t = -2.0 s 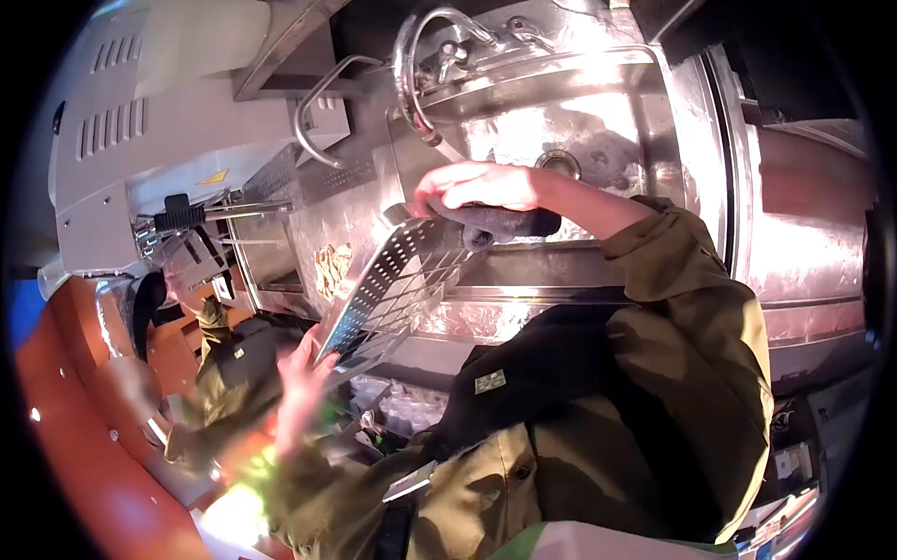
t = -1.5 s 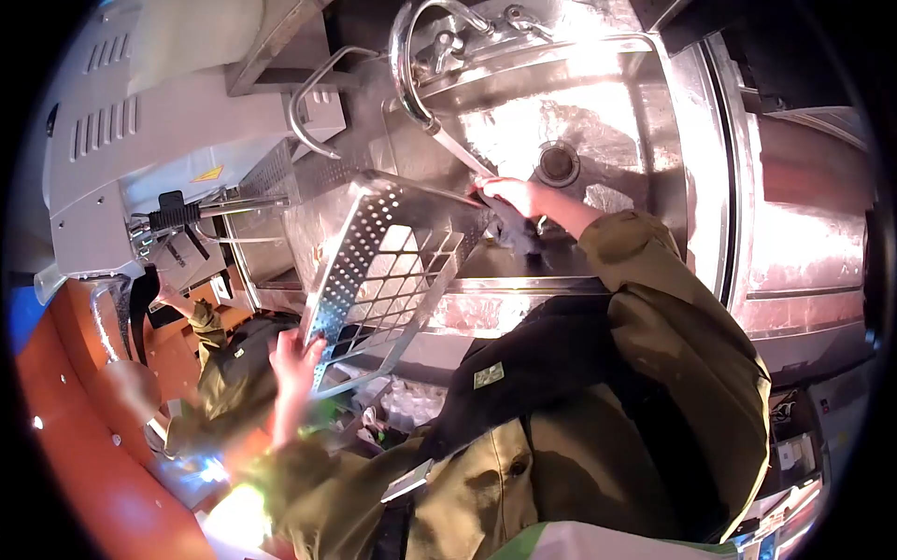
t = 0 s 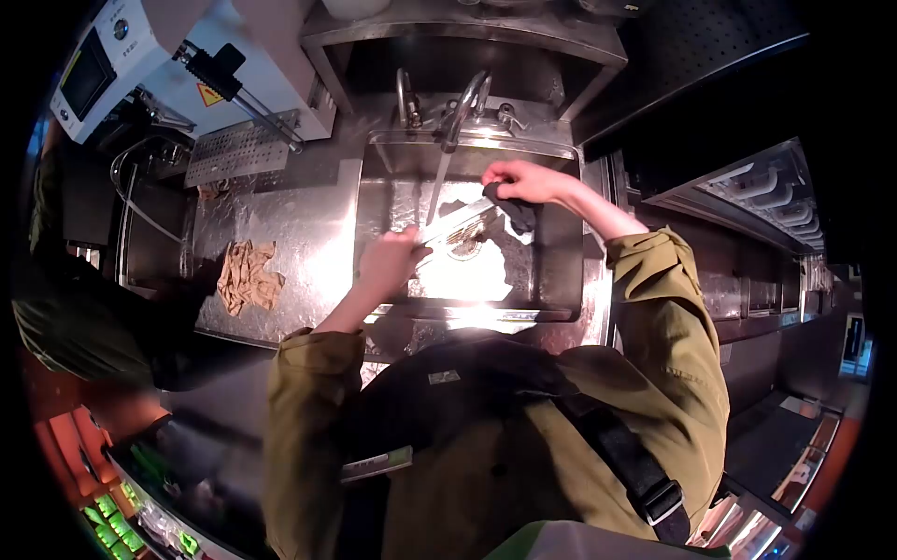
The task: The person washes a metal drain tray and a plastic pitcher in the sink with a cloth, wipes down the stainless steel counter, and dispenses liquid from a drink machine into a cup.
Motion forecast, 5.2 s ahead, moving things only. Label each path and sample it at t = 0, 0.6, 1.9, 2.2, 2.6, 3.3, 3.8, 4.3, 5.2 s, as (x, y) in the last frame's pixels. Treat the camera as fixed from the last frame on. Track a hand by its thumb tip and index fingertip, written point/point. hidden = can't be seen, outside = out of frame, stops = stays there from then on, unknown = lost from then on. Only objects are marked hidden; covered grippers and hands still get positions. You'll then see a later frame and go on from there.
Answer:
perforated metal drain tray: (455, 227) (437, 234) (465, 224) (418, 240) (417, 249) (421, 231) (501, 215) (513, 229) (417, 226)
dark gray cloth: (513, 209) (492, 199) (513, 217) (496, 233) (510, 240) (513, 254) (617, 282) (624, 295) (512, 261)
left hand: (429, 255)/(409, 237) (425, 254)/(406, 249) (454, 230)/(441, 221) (348, 271)/(324, 263) (378, 271)/(356, 255) (305, 280)/(300, 258) (382, 249)/(388, 239) (400, 234)/(402, 229) (366, 273)/(363, 246)
right hand: (497, 192)/(484, 184) (454, 203)/(450, 193) (475, 175)/(463, 193) (510, 183)/(502, 192) (530, 214)/(523, 225) (524, 223)/(518, 238) (627, 238)/(618, 250) (633, 260)/(624, 270) (503, 260)/(499, 250)

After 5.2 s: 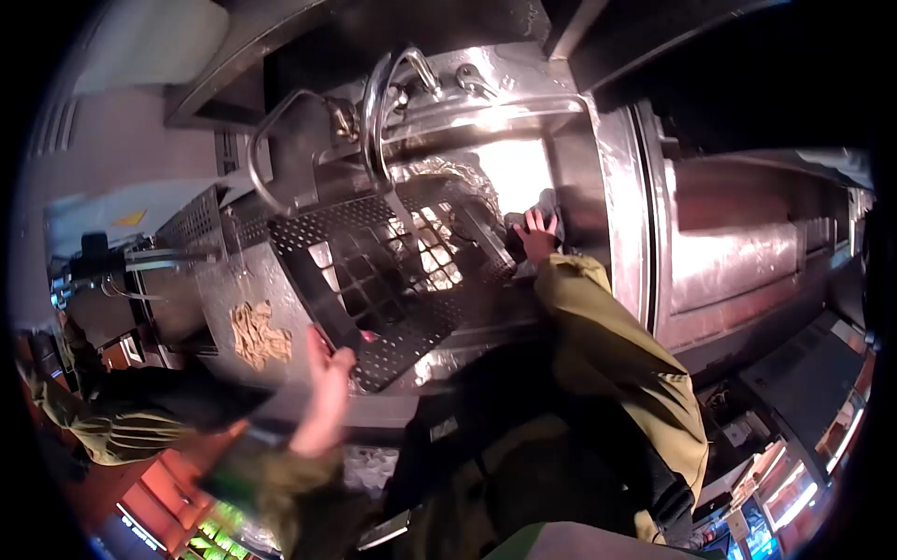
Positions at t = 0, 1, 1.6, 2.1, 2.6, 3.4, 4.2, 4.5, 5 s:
perforated metal drain tray: (390, 273) (455, 246) (459, 253) (460, 253) (457, 251) (466, 248) (459, 245) stops
dark gray cloth: (533, 232) (450, 253) (417, 257) (456, 243) (466, 239) (457, 277) (473, 250) (482, 246) (469, 235)
left hand: (347, 352)/(335, 320) (359, 241)/(386, 232) (364, 247)/(387, 238) (367, 252)/(390, 243) (364, 246)/(389, 240) (355, 231)/(381, 232) (359, 207)/(381, 213) (388, 225)/(394, 220) (392, 252)/(387, 226)
right hand: (523, 233)/(516, 221) (397, 234)/(397, 223) (401, 241)/(387, 237) (421, 240)/(398, 238) (443, 225)/(422, 227) (446, 284)/(427, 283) (474, 241)/(471, 232) (470, 231)/(466, 223) (448, 212)/(447, 203)

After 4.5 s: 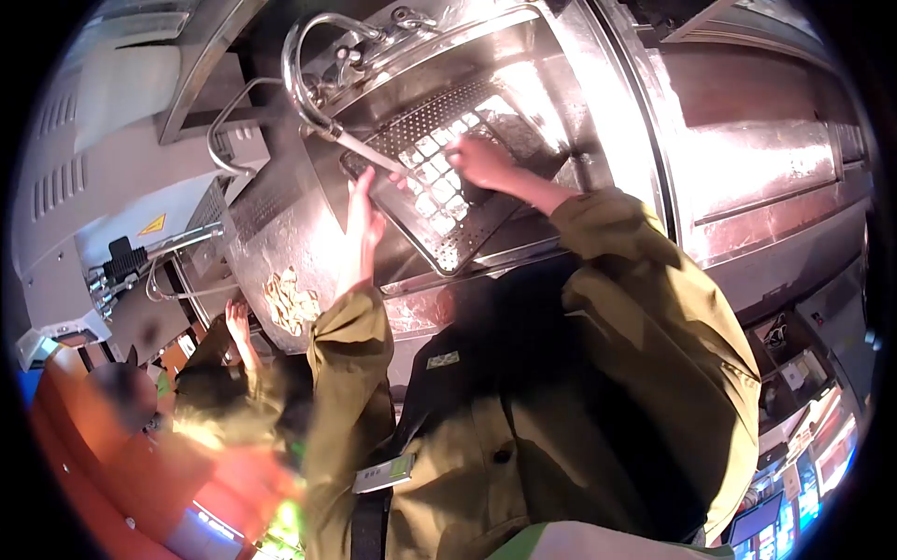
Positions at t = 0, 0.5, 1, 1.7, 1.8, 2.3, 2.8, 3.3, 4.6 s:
perforated metal drain tray: (448, 168) (446, 172) (455, 166) (420, 219) (426, 206) (427, 188) hidden hidden outside
dark gray cloth: (476, 175) (463, 168) (453, 177) hidden hidden hidden (551, 150) stops
translucent plastic pitcher: (126, 95) (126, 95) (126, 95) (126, 95) (126, 95) (126, 95) (126, 95) (126, 95) (313, 268)
left hand: (369, 171)/(378, 167) (380, 196)/(373, 174) (369, 176)/(371, 176) (368, 197)/(371, 201) (368, 191)/(377, 196) (228, 254)/(277, 222) (160, 321)/(174, 264) (263, 253)/(274, 230) (312, 345)/(279, 340)
right hand: (454, 161)/(451, 155) (432, 148)/(430, 140) (430, 155)/(439, 149) (440, 63)/(446, 19) (410, 41)/(424, 7) (564, 276)/(550, 202) unknown

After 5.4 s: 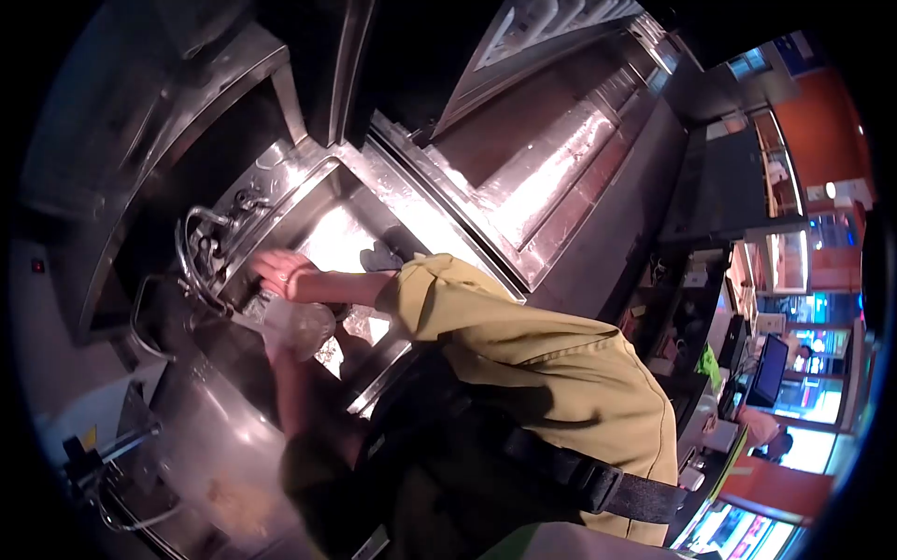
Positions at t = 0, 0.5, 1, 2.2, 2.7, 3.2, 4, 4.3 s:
translucent plastic pitcher: (292, 322) (293, 327) (313, 337) (295, 323) (306, 319) (454, 236) (491, 194) (497, 191)
left hand: (288, 323)/(286, 323) (307, 341)/(305, 341) (312, 354)/(303, 348) (301, 354)/(295, 351) (304, 351)/(300, 344) (472, 234)/(445, 226) (539, 177)/(498, 156) (556, 177)/(521, 147)
right hand: (268, 284)/(258, 264) (272, 202)/(255, 194) (272, 190)/(257, 183) (414, 283)/(403, 266) (417, 320)/(407, 280) (509, 272)/(507, 206) (533, 193)/(518, 183) (518, 200)/(509, 182)

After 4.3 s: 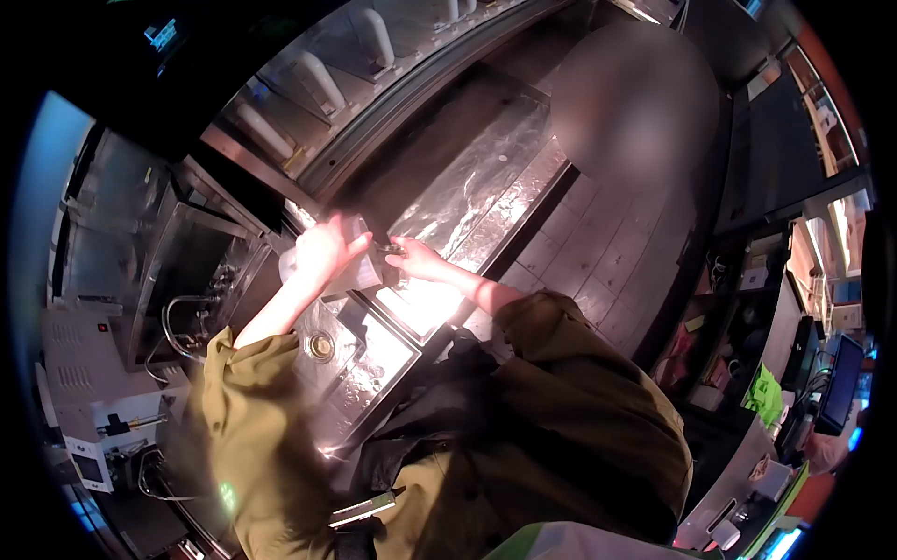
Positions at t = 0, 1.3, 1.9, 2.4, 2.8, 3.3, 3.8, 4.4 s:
translucent plastic pitcher: (341, 262) (294, 541) (238, 477) (228, 466) (228, 466) (228, 466) (228, 466) hidden
tan cloth: hidden (232, 490) (294, 339) (365, 251) (346, 214) (425, 123) (458, 93) (494, 93)
left hand: (369, 239)/(334, 219) outside/(306, 554) (249, 501)/(249, 498) (242, 497)/(247, 502) (347, 288)/(326, 286) (363, 251)/(334, 253) (366, 249)/(334, 252) (371, 247)/(337, 249)
right hand: (388, 258)/(394, 237) (231, 481)/(231, 475) (302, 345)/(289, 329) (363, 255)/(345, 247) (351, 207)/(335, 202) (423, 131)/(418, 121) (446, 96)/(449, 79) (485, 99)/(490, 85)

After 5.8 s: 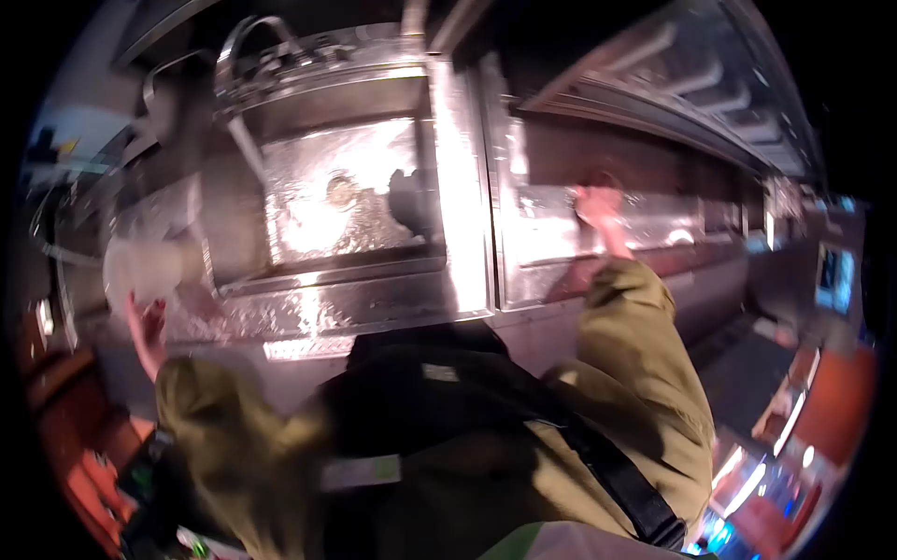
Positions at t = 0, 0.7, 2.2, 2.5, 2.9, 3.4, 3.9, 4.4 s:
translucent plastic pitcher: (149, 272) (263, 190) (317, 199) (317, 191) (280, 166) (281, 158) (279, 160) (271, 162)
tan cloth: (598, 193) (543, 221) (686, 233) (655, 228) (583, 242) (528, 238) (508, 215) (360, 250)
left hand: (129, 298)/(144, 295) (247, 212)/(253, 212) (338, 207)/(335, 210) (318, 216)/(315, 206) (263, 182)/(266, 178) (259, 174)/(269, 168) (264, 189)/(265, 176) (256, 189)/(258, 179)
right hand: (582, 192)/(598, 180) (520, 247)/(526, 202) (676, 226)/(689, 229) (641, 221)/(662, 223) (560, 235)/(596, 226) (521, 242)/(526, 234) (515, 210)/(514, 188) (401, 240)/(409, 211)

